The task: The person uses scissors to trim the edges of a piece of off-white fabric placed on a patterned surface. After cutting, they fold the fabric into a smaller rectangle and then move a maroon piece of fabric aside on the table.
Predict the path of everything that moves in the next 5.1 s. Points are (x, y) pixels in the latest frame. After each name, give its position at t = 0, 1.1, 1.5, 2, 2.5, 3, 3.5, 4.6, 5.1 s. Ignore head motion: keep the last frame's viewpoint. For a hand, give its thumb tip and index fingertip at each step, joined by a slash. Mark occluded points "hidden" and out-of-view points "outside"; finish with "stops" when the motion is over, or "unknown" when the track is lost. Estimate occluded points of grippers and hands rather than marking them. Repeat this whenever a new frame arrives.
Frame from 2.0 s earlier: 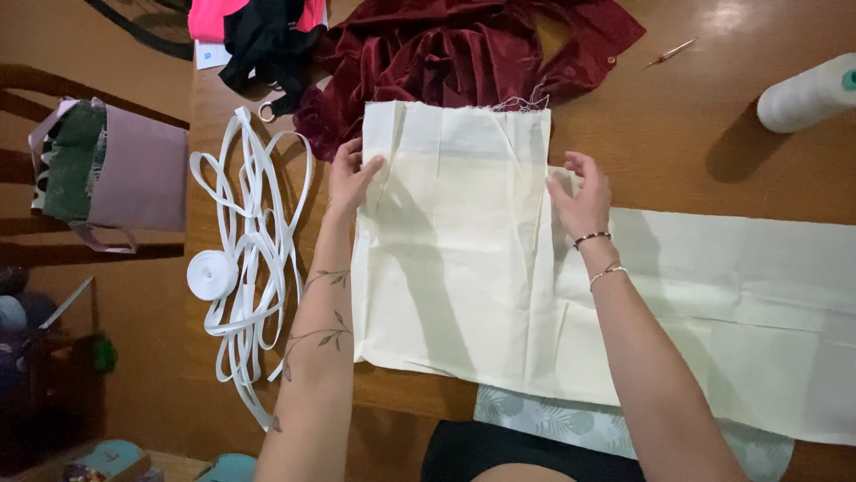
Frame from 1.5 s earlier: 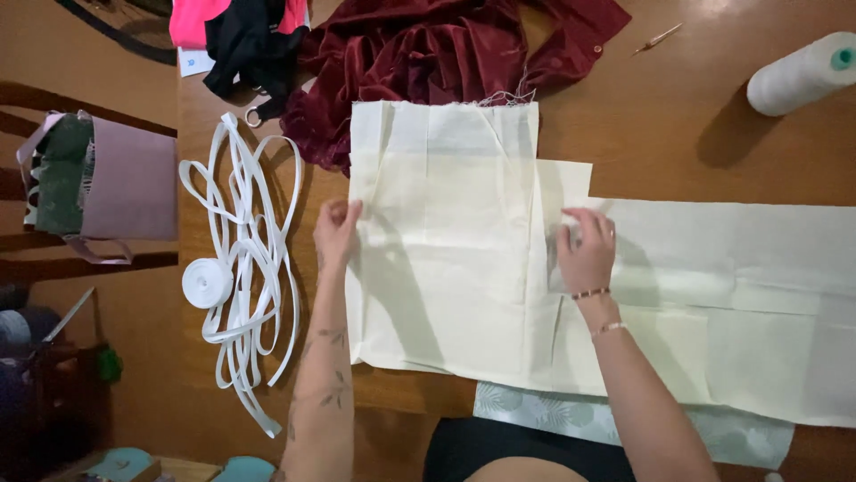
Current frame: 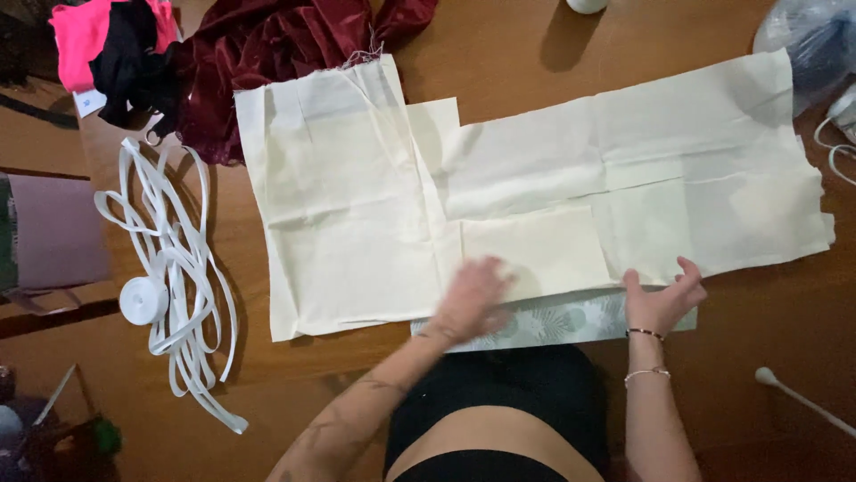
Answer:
large off-white fabric: (495, 208) (504, 211) (505, 207) (508, 213) (429, 215) (424, 210) (421, 209) (427, 203) (429, 202)
off-white fabric scrap: hidden hidden hidden hidden (692, 207) (692, 207) (716, 172) (806, 174) (806, 174)
left hand: (509, 317)/(516, 277) (494, 348)/(503, 330) (472, 316)/(475, 314) (535, 341)/(545, 289) (444, 266)/(475, 266) (477, 278)/(465, 273) (468, 281)/(474, 273) (478, 284)/(463, 284) (490, 291)/(477, 290)
right hand: (632, 274)/(678, 262) (683, 271)/(699, 259) (686, 274)/(702, 260) (734, 230)/(768, 221) (493, 338)/(481, 321) (608, 230)/(625, 188) (780, 133)/(778, 143) (602, 293)/(599, 285) (630, 290)/(638, 287)

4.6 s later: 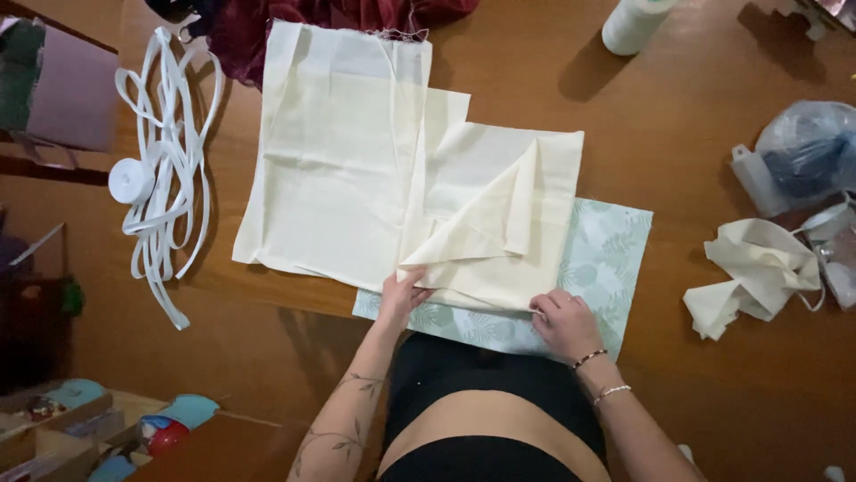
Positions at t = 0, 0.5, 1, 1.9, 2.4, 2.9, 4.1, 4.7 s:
left hand: (424, 269)/(415, 265) (433, 278)/(426, 275) (442, 282)/(429, 272) (458, 271)/(450, 234) (434, 233)/(438, 233) (436, 242)/(414, 229) (311, 253)/(297, 242) (454, 163)/(432, 128)
right hand: (535, 316)/(535, 308) (558, 321)/(565, 320) (536, 300)/(538, 278) (546, 201)/(552, 173) (509, 202)/(508, 199) (492, 131)/(491, 109) (484, 121)/(487, 95) (555, 225)/(584, 221)

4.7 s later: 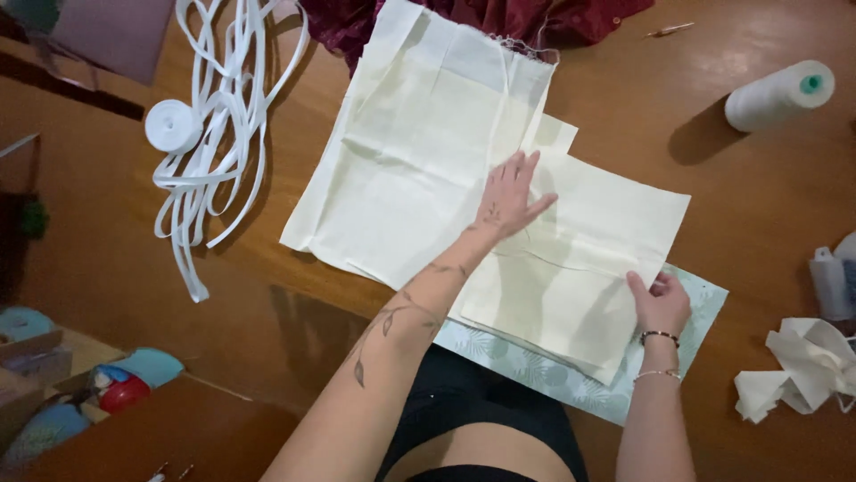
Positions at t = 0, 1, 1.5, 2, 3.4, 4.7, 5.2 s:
large off-white fabric: (481, 198) (418, 157) (421, 156) (422, 150) (416, 144) (452, 219) (453, 219)
left hand: (556, 195)/(537, 152) (350, 139)/(387, 157) (349, 167)/(349, 167) (336, 145)/(323, 132) (350, 126)/(339, 101) (375, 255)/(343, 235) (435, 233)/(426, 221)
right hand: (626, 275)/(653, 277) (340, 237)/(358, 207) (509, 203)/(511, 190) (455, 181)/(478, 147) (472, 178)/(526, 132) (481, 242)/(501, 217) (475, 228)/(478, 218)

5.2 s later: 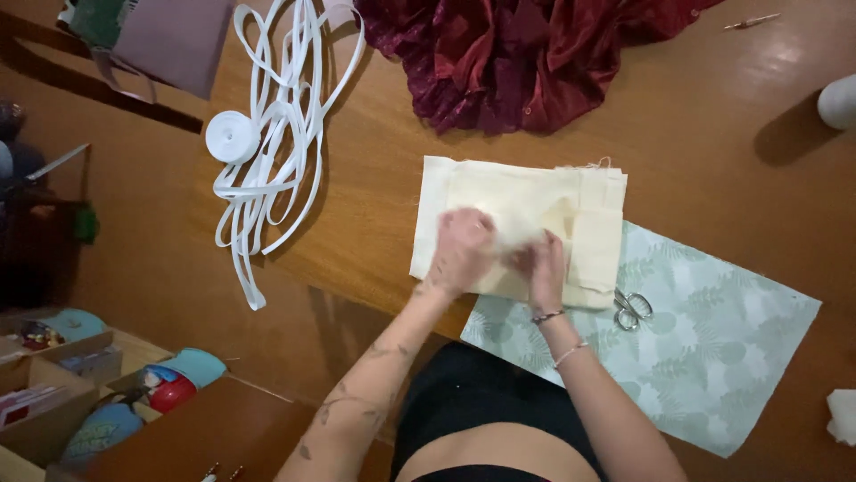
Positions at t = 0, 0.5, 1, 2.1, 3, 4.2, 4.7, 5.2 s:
large off-white fabric: (519, 230) (525, 235) (518, 242) (521, 227) (525, 228) (556, 237) (571, 241) (572, 239)
left hand: (500, 245)/(492, 233) (500, 292)/(501, 257) (480, 284)/(487, 270) (429, 198)/(425, 187) (460, 234)/(451, 231) (538, 260)/(537, 249) (577, 258)/(597, 240) (531, 299)/(552, 252)
right hand: (543, 240)/(545, 229) (530, 264)/(544, 266) (542, 287)/(551, 281) (475, 200)/(470, 188) (472, 261)/(469, 246) (564, 223)/(534, 213) (592, 239)/(586, 239) (593, 234)/(575, 237)

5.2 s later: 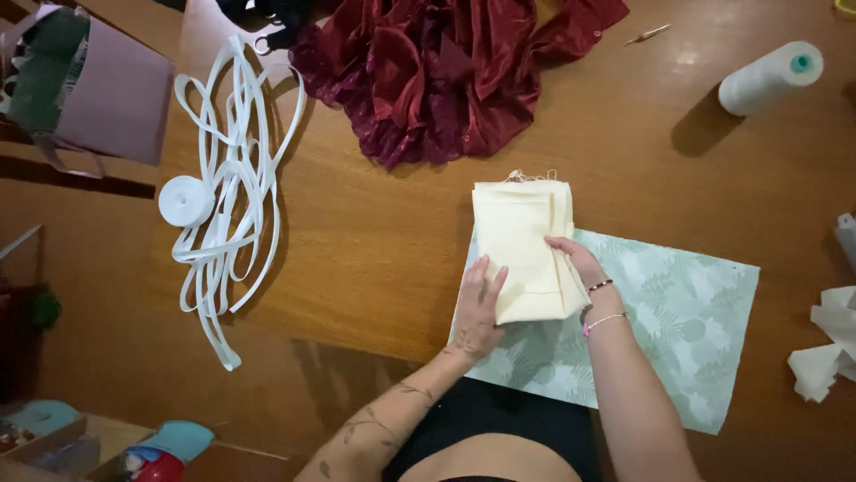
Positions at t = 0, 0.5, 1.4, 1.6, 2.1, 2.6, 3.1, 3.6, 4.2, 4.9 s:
large off-white fabric: (524, 250) (524, 249) (513, 250) (458, 242) (348, 240) (327, 233) stops
green leaf-patterned fabric: (605, 321) (605, 321) (605, 321) (605, 321) (605, 321) (605, 321) (633, 336) (639, 334) (596, 313) (588, 323)
metal scissors: (574, 305) (574, 305) (574, 305) (574, 305) (574, 305) (569, 295) (726, 311) (758, 305) (749, 311) (749, 311)
left hand: (498, 314)/(506, 266) (515, 325)/(521, 279) (488, 277)/(461, 247) (444, 288)/(445, 267) (366, 274)/(334, 247) (392, 260)/(366, 230) (487, 308)/(471, 304) (511, 298)/(486, 295) (569, 318)/(566, 301) (538, 312)/(530, 299)
right hand: (542, 242)/(528, 247) (569, 238)/(581, 208) (492, 246)/(513, 236) (461, 247)/(448, 234) (453, 266)/(458, 248) (566, 316)/(582, 290) (695, 330)/(704, 334) (730, 326)/(766, 318) (614, 306)/(620, 294) (639, 317)/(651, 290)

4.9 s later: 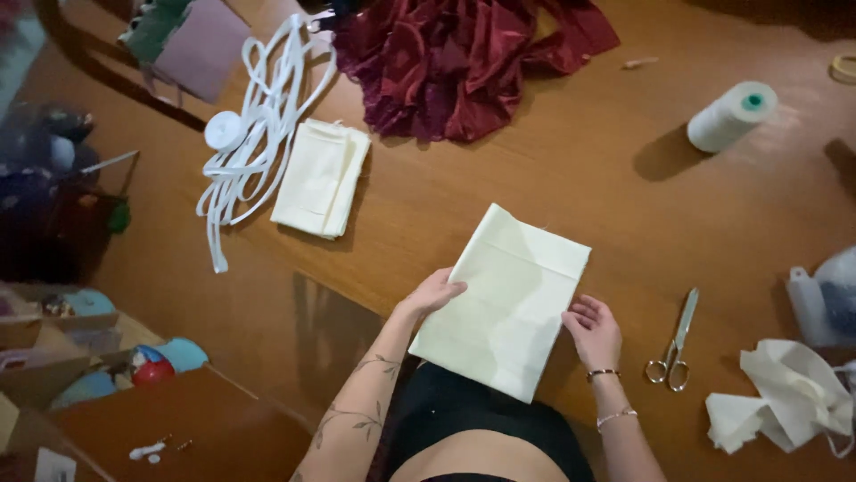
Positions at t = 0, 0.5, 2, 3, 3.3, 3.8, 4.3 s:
green leaf-patterned fabric: (503, 301) (429, 270) outside stops
maroon satin fabric: (448, 60) (448, 60) (448, 60) (469, 68) (476, 116) (477, 168) (485, 167)
left hand: (469, 285)/(471, 277) (389, 269)/(393, 259) outside (322, 163)/(327, 154) (404, 222)/(409, 212) (486, 298)/(491, 259) (497, 316)/(505, 274)
right hand: (562, 317)/(584, 298) (470, 274)/(475, 278) (419, 155)/(417, 151) (456, 149)/(477, 138) (480, 241)/(499, 223) unknown

